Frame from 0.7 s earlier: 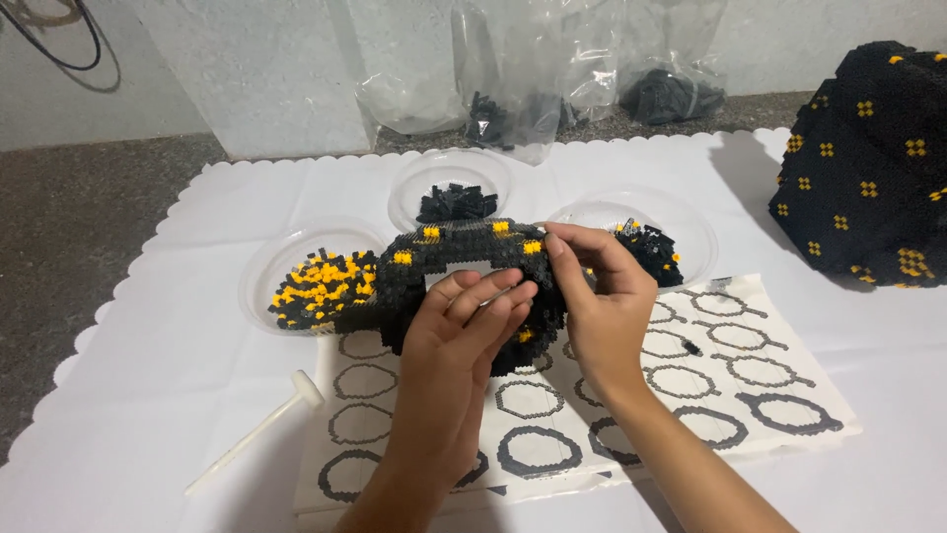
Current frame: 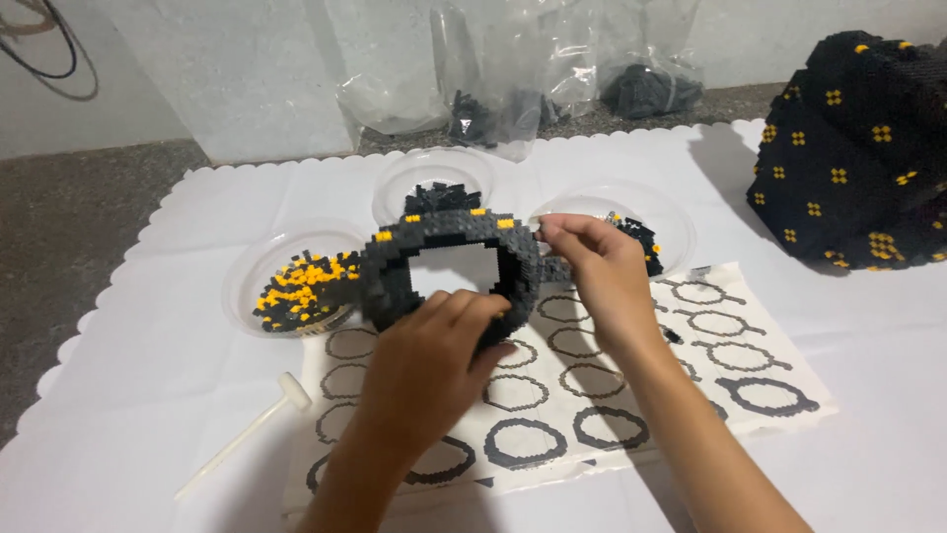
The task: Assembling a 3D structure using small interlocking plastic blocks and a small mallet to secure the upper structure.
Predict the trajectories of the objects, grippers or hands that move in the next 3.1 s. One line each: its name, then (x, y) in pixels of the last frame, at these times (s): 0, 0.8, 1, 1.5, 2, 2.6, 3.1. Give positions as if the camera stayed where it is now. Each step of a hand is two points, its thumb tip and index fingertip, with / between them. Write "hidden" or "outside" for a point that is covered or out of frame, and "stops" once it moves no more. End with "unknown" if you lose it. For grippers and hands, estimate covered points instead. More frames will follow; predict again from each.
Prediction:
small black block: hidden (591, 364) (594, 336) (602, 272) (610, 214) hidden hidden
right hand: (550, 224)/(543, 225) (630, 336)/(581, 332) (578, 386)/(557, 366) (582, 428)/(548, 376) (622, 228)/(615, 214) (592, 227)/(578, 225) (597, 176)/(591, 180)

